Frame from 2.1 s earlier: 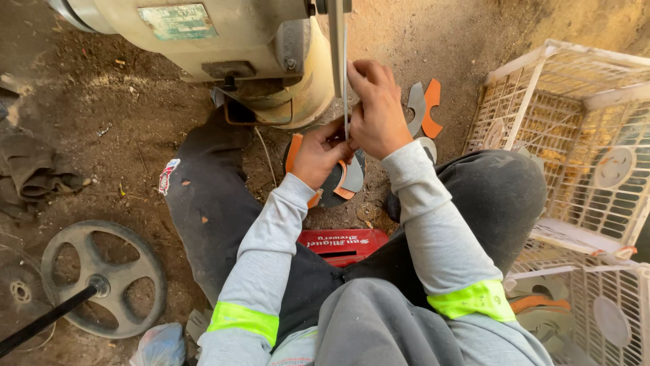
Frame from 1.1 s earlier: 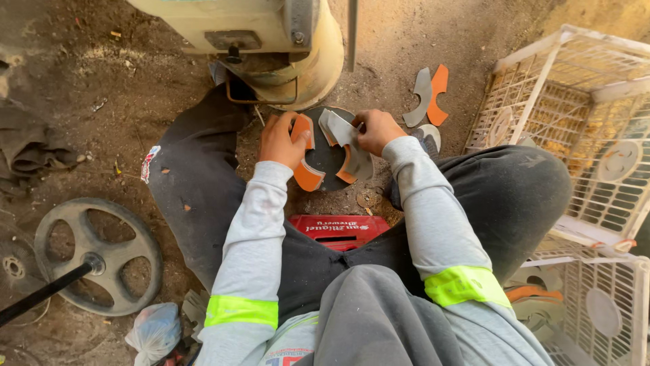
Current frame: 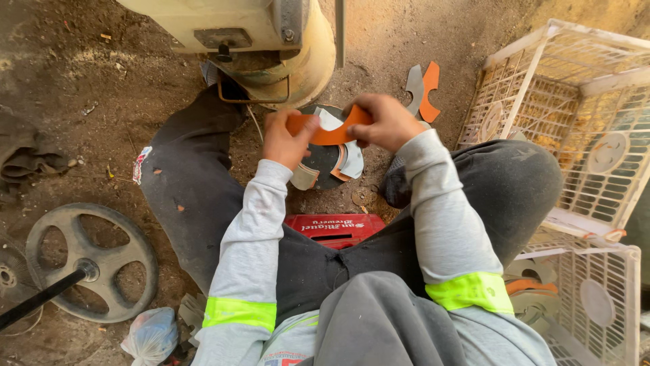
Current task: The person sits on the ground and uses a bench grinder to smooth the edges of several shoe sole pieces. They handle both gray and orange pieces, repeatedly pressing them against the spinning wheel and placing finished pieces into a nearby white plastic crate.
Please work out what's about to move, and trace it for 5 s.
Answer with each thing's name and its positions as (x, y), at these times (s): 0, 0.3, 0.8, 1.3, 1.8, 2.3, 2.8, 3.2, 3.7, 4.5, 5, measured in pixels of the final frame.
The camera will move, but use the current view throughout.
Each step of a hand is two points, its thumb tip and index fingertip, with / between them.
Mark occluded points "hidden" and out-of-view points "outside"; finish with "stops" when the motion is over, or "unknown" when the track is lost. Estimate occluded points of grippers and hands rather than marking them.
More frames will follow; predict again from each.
orange curved sole pieces: (328, 135) (358, 116) (353, 58) (360, 107) (352, 57) (356, 108) (353, 68) (364, 120) (377, 112) (350, 77) (350, 86)
left hand: (318, 120)/(297, 113) (343, 150)/(332, 124) (359, 100)/(363, 96) (361, 147)/(348, 121) (361, 97)/(364, 97) (362, 155)/(352, 131) (362, 105)/(363, 107) (375, 167)/(358, 154) (372, 162)/(351, 106) (358, 126)/(361, 109) (363, 135)/(360, 110)
right hand: (348, 131)/(346, 109) (382, 82)/(382, 74) (369, 43)/(355, 16) (383, 97)/(363, 85) (370, 48)/(353, 19) (380, 100)/(360, 84) (372, 63)/(355, 24) (380, 122)/(363, 93) (391, 102)/(391, 83) (377, 89)/(350, 51) (368, 74)/(351, 51)

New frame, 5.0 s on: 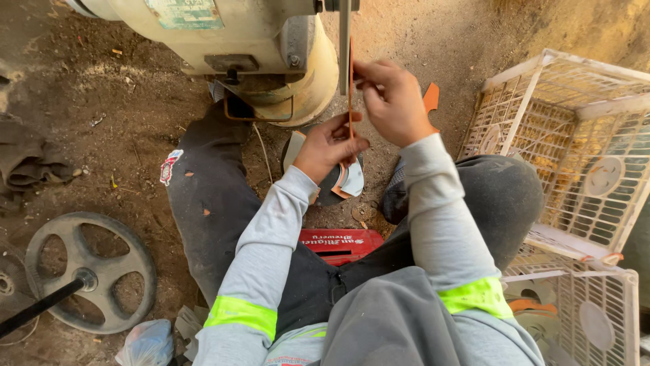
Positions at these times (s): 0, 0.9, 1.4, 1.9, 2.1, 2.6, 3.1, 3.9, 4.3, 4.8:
orange curved sole pieces: (351, 98) (348, 106) (352, 105) (348, 117) (350, 104) (348, 117) (359, 135) (351, 88) (355, 81) (370, 120)
left hand: (364, 145)/(360, 121) (357, 148)/(360, 128) (366, 152)/(361, 127) (368, 163)/(349, 131) (370, 152)/(357, 115) (348, 167)/(326, 118) (338, 163)/(348, 121) (360, 135)/(357, 112) (362, 123)/(360, 105) (352, 161)/(337, 127)
right hand: (370, 87)/(353, 64) (372, 104)/(348, 75) (376, 98)/(354, 81) (379, 112)/(359, 105) (379, 96)/(359, 84) (405, 105)/(376, 95) (380, 133)/(372, 120) (373, 93)/(355, 63) (379, 82)/(359, 50) (398, 119)/(380, 114)

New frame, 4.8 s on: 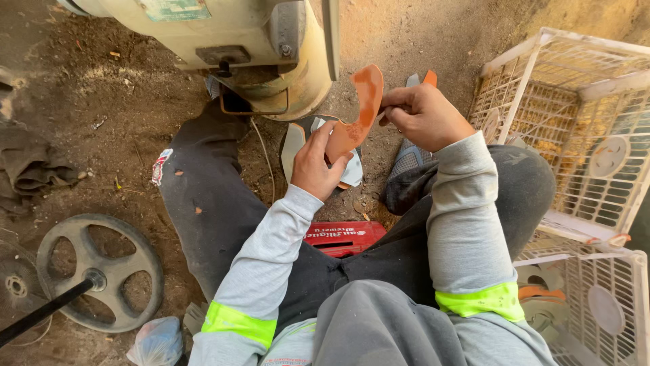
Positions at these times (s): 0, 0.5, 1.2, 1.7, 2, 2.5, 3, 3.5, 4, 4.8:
orange curved sole pieces: (365, 115) (343, 82) (323, 118) (332, 155) (329, 185) (334, 160) (364, 117) (339, 94) (353, 96) (349, 128)
left hand: (348, 157)/(332, 123) (358, 136)/(351, 106) (308, 149)/(297, 122) (328, 169)/(317, 161) (339, 146)/(332, 154) (332, 128)/(328, 145) (359, 155)/(347, 124) (353, 142)/(353, 123) (356, 148)/(350, 123) (326, 165)/(323, 138)
right hand: (392, 113)/(374, 108) (368, 82)/(344, 43) (384, 131)/(379, 126) (345, 161)/(338, 143) (334, 176)/(339, 165) (333, 159)/(332, 149) (377, 99)/(380, 89) (361, 89)/(342, 63) (369, 87)/(356, 73) (379, 128)/(359, 116)

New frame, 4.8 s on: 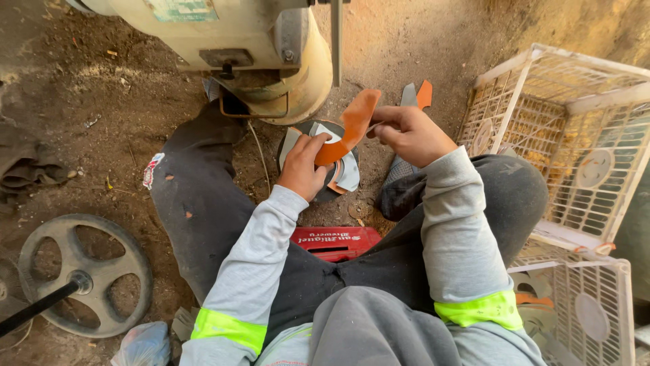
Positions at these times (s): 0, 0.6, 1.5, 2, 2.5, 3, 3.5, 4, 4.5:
orange curved sole pieces: (352, 130) (345, 113) (352, 118) (370, 124) (348, 73) (347, 117) (346, 115) (349, 101) (349, 108)
left hand: (328, 166)/(326, 139) (358, 168)/(356, 143) (367, 174)/(351, 156) (358, 166)/(341, 117) (350, 116)/(356, 106) (352, 160)/(340, 134) (354, 151)/(354, 132) (351, 135)/(360, 120) (354, 148)/(346, 122)
right hand: (383, 130)/(363, 119) (367, 114)/(348, 82) (374, 130)/(354, 102) (393, 130)/(385, 113) (371, 88)/(351, 53) (383, 108)/(360, 97) (371, 108)/(346, 91) (369, 92)/(351, 59) (382, 103)/(362, 94)

